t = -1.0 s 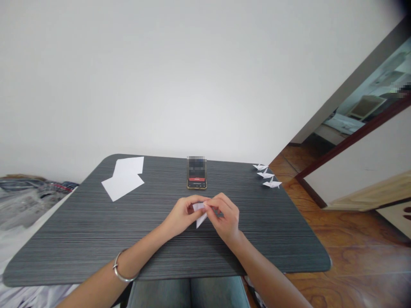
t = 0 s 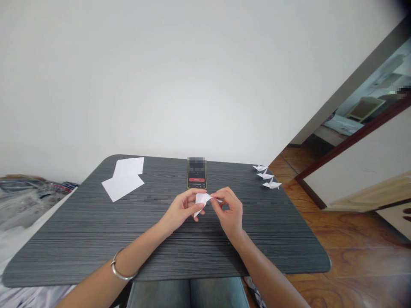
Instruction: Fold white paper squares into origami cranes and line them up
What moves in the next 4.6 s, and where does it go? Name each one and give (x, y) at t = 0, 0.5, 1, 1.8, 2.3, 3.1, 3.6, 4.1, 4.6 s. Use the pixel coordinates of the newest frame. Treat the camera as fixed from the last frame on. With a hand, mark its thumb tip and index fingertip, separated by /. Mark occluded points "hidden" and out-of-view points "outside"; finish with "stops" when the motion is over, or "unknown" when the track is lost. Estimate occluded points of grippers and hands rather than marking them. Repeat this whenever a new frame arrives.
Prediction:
partly folded white origami paper: (204, 199) (204, 198) (204, 199) (203, 197) (201, 202) (201, 205) (200, 211) stops
left hand: (206, 205)/(207, 193) (203, 203)/(207, 189) (203, 205)/(206, 189) (201, 202)/(204, 191) (201, 200)/(205, 193) (202, 202)/(204, 196) (202, 205)/(203, 200) stops
right hand: (214, 198)/(210, 200) (203, 206)/(205, 198) (209, 202)/(206, 196) (206, 203)/(204, 195) (211, 202)/(204, 201) (205, 206)/(201, 201) (206, 207)/(201, 207) (202, 210)/(199, 209) (205, 209)/(200, 210)

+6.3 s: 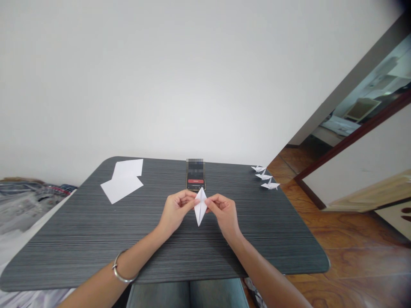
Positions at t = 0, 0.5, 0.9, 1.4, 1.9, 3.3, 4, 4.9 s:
left hand: (200, 201)/(199, 199) (204, 204)/(199, 192) (208, 212)/(201, 211) (205, 203)/(200, 210) (208, 208)/(204, 215) (204, 203)/(200, 217) (199, 199)/(196, 211) (203, 202)/(197, 209)
right hand: (204, 200)/(205, 204) (206, 199)/(208, 196) (202, 202)/(203, 198) (204, 198)/(205, 205) (209, 196)/(208, 206) (211, 194)/(202, 204) (207, 201)/(204, 196) (209, 198)/(206, 195)

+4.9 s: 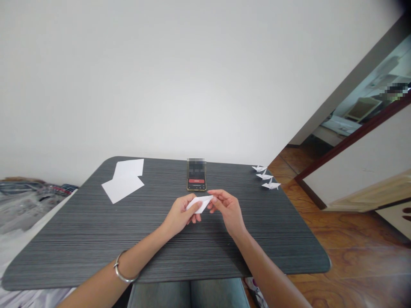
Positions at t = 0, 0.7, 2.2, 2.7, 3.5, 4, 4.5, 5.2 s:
partly folded white origami paper: (200, 204) (202, 205) (199, 207) stops
left hand: (204, 202)/(199, 209) (206, 204)/(201, 211) (202, 205)/(199, 215) (204, 208)/(200, 216) (204, 212)/(199, 218) (206, 215)/(202, 219) (208, 213)/(204, 219) (207, 211)/(202, 216)
right hand: (211, 197)/(208, 194) (216, 193)/(210, 202) (206, 210)/(207, 207) (206, 208)/(209, 210) (207, 211)/(209, 212) (205, 211)/(208, 214) (205, 211)/(208, 213) (212, 196)/(208, 201)

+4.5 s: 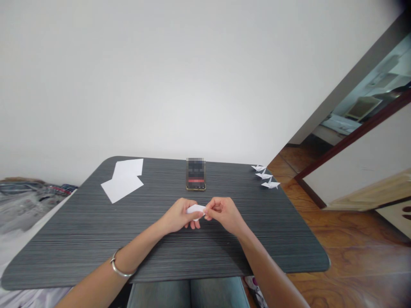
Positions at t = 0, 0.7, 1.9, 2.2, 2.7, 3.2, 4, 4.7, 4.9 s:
partly folded white origami paper: (198, 211) (198, 208) (199, 207) (199, 206) (200, 196) (200, 197) (203, 211) (203, 207) (206, 205)
left hand: (206, 213)/(202, 219) (205, 210)/(201, 216) (204, 204)/(203, 214) (202, 201)/(203, 214) (191, 187)/(196, 194) (198, 198)/(197, 192) (200, 200)/(200, 203) (197, 208)/(199, 205) (197, 202)/(198, 205)
right hand: (203, 211)/(206, 213) (210, 196)/(207, 201) (206, 200)/(206, 211) (205, 200)/(207, 209) (210, 197)/(209, 203) (211, 197)/(206, 192) (205, 202)/(206, 207) (209, 200)/(209, 207) (211, 198)/(211, 204)

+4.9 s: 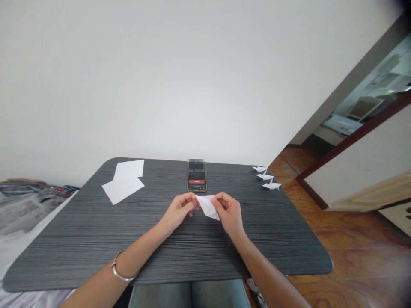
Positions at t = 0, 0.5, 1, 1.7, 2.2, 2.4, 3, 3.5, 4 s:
partly folded white origami paper: (207, 206) (205, 207) (204, 205) (201, 200) stops
left hand: (199, 203)/(199, 206) (206, 209)/(202, 207) (202, 200)/(203, 210) (199, 197)/(198, 203) (199, 196)/(197, 202) (198, 196)/(197, 202) (198, 197)/(197, 196) (200, 198)/(199, 197) (201, 197)/(200, 197)
right hand: (212, 199)/(212, 205) (214, 200)/(210, 203) (210, 201)/(207, 202) (204, 207)/(200, 204) (205, 205)/(201, 207) stops

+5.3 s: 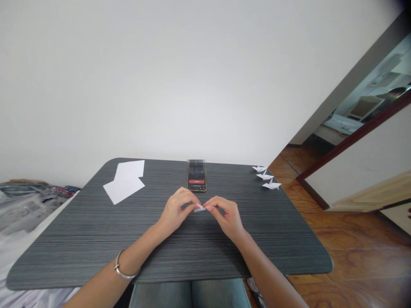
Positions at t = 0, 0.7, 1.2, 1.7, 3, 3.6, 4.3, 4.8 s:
left hand: (200, 205)/(203, 207) (201, 208)/(203, 211) (200, 207)/(201, 210) (201, 204)/(200, 198) (201, 213)/(206, 196) (200, 207)/(204, 196) (211, 217)/(208, 197) (208, 210)/(207, 201)
right hand: (208, 207)/(205, 212) (206, 210)/(204, 214) (207, 210)/(203, 213) (210, 207)/(206, 209) (209, 205)/(205, 207) (206, 207)/(202, 205) (212, 202)/(209, 204) (210, 203)/(206, 205)

